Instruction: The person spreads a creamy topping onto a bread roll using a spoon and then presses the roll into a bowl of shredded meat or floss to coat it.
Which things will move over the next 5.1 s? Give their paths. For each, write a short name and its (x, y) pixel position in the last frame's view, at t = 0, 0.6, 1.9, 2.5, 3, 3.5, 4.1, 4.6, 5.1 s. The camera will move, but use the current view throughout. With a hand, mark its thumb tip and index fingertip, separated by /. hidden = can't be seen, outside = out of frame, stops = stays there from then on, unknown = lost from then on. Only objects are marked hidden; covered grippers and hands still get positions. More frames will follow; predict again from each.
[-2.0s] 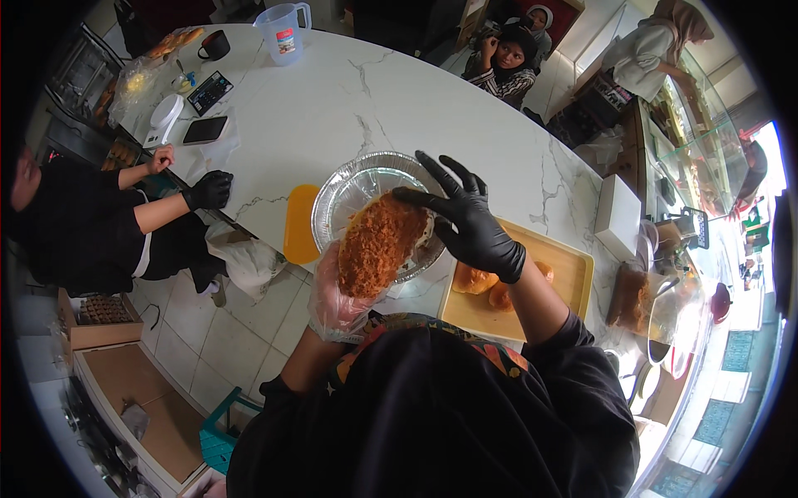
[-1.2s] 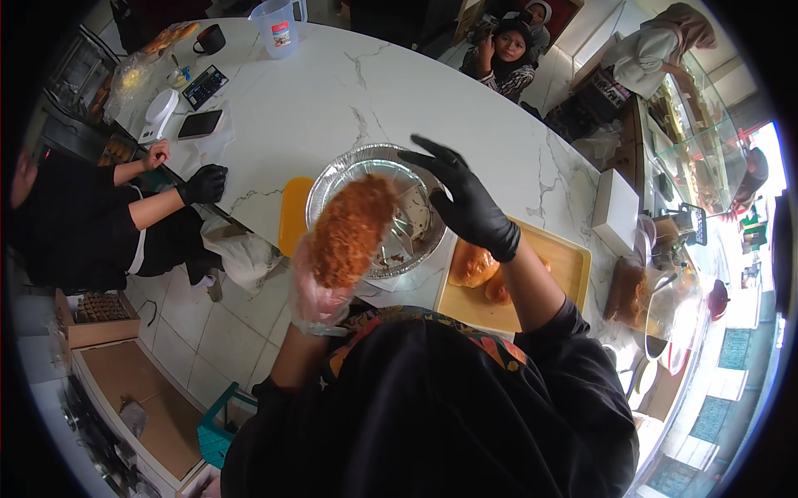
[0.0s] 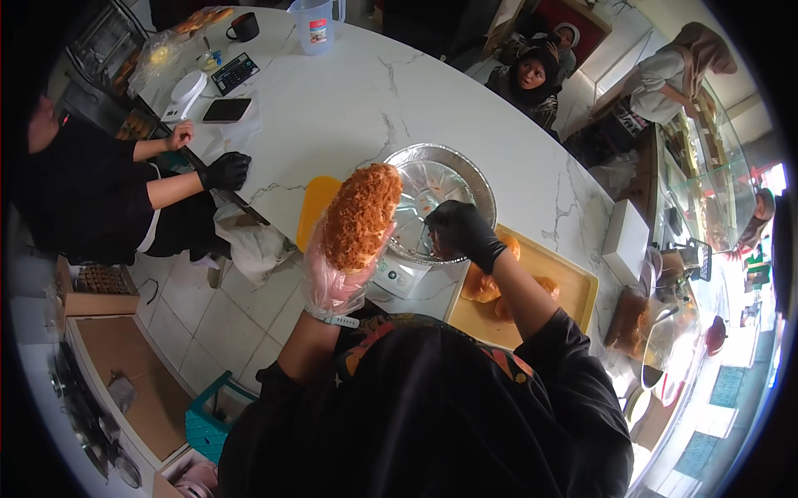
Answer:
floss-coated bread roll: (362, 217) (391, 216) (393, 220) (391, 220) (391, 221) (387, 217) (377, 210) (396, 194) (405, 192)
left hand: (328, 205)/(359, 188) (356, 200)/(390, 185) (359, 203)/(391, 191) (355, 205)/(388, 196) (357, 207)/(388, 197) (353, 198)/(388, 185) (346, 198)/(375, 185) (372, 185)/(397, 168) (404, 190)/(410, 173)
right hand: (436, 229)/(434, 225) (441, 171)/(439, 159) (457, 165)/(457, 154) (457, 202)/(432, 166) (455, 214)/(421, 175) (452, 206)/(440, 160) (422, 251)/(415, 240) (449, 182)/(445, 170) (438, 185)/(431, 170)

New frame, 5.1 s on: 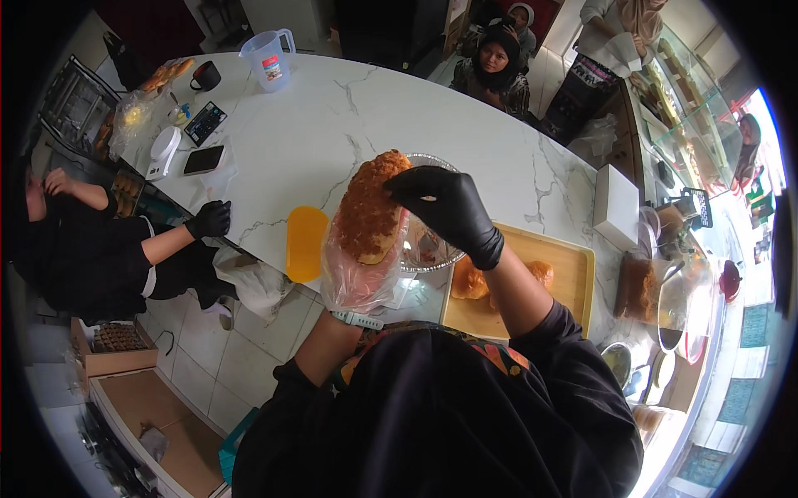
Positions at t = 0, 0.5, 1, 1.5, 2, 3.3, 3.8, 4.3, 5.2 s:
floss-coated bread roll: (373, 208) (371, 203) (377, 204) (379, 204) (379, 205) (379, 205) (368, 202) (370, 202) (351, 211)
left hand: (370, 207)/(375, 189) (342, 199)/(370, 178) (338, 201)/(369, 181) (344, 196)/(375, 176) (344, 197)/(376, 177) (348, 200)/(374, 181) (354, 216)/(363, 189) (350, 207)/(369, 188) (324, 213)/(348, 192)
right hand: (401, 195)/(391, 182) (424, 211)/(380, 191) (435, 206)/(381, 191) (433, 208)/(382, 187) (435, 210)/(383, 189) (440, 213)/(392, 179) (410, 256)/(403, 189) (427, 225)/(403, 165) (430, 227)/(424, 200)

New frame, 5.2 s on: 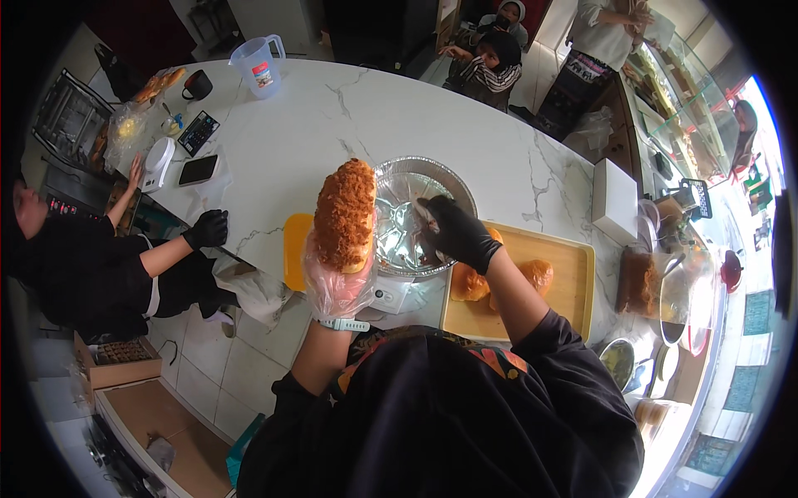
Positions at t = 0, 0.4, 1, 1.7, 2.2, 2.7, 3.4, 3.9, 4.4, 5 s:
floss-coated bread roll: (345, 217) (346, 222) (348, 219) (365, 206) (362, 202) (363, 202) (369, 201) (365, 197) (354, 192) (320, 222)
left hand: (318, 220)/(341, 198) (321, 223)/(343, 204) (323, 221)/(346, 202) (337, 218)/(359, 194) (332, 208)/(358, 189) (330, 204)/(360, 183) (334, 204)/(362, 177) (325, 205)/(356, 178) (312, 209)/(342, 178) (288, 229)/(310, 204)
right hand: (426, 229)/(419, 202) (425, 271)/(404, 251) (406, 283)/(403, 280) (387, 232)/(380, 215) (408, 241)/(376, 223) (414, 243)/(375, 217) (420, 229)/(375, 202) (402, 246)/(353, 245) (399, 247)/(347, 235) (461, 203)/(471, 195)

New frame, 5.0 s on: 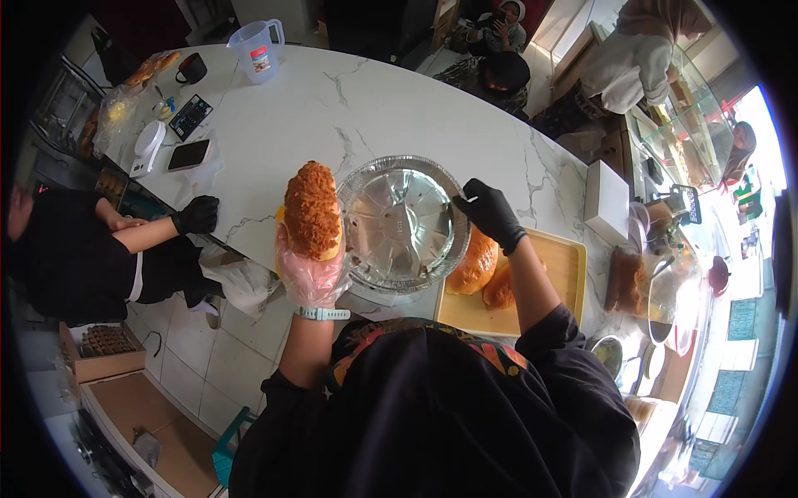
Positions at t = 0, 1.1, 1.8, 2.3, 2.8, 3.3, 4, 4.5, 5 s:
floss-coated bread roll: (313, 212) (288, 211) (287, 210) (285, 212) (303, 219) (306, 217) (314, 223) stops
round aluminium foil pan: (403, 224) (414, 179) (417, 181) (414, 188) (400, 207) (399, 211) (396, 228) stops
left hand: (280, 218)/(304, 193) (256, 221)/(278, 191) (254, 222)/(278, 191) (261, 219)/(280, 191) (273, 227)/(295, 200) (275, 223)/(299, 196) (282, 230)/(307, 205) stops
right hand: (456, 197)/(466, 190) (474, 166)/(482, 162) (483, 172)/(488, 168) (480, 182)/(486, 176) (461, 200)/(468, 195) (460, 204)/(468, 198) (378, 260)/(355, 224) (361, 248)/(348, 242) (356, 252)/(351, 249)

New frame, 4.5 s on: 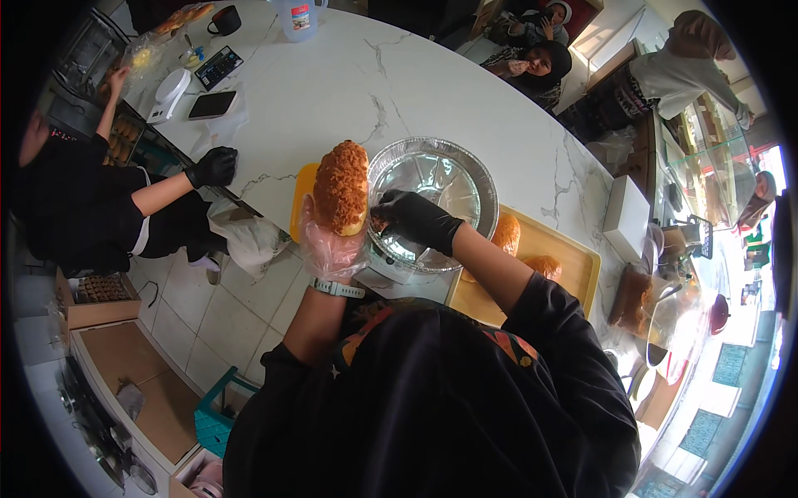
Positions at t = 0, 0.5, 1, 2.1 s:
floss-coated bread roll: (340, 188) (342, 188) (346, 186) (410, 188)
left hand: (307, 193)/(334, 173) (305, 193)/(332, 173) (308, 186)/(337, 166) (373, 169)/(404, 149)
right hand: (383, 221)/(371, 213) (378, 224)/(373, 220) (412, 193)/(408, 191) (420, 156)/(415, 142)

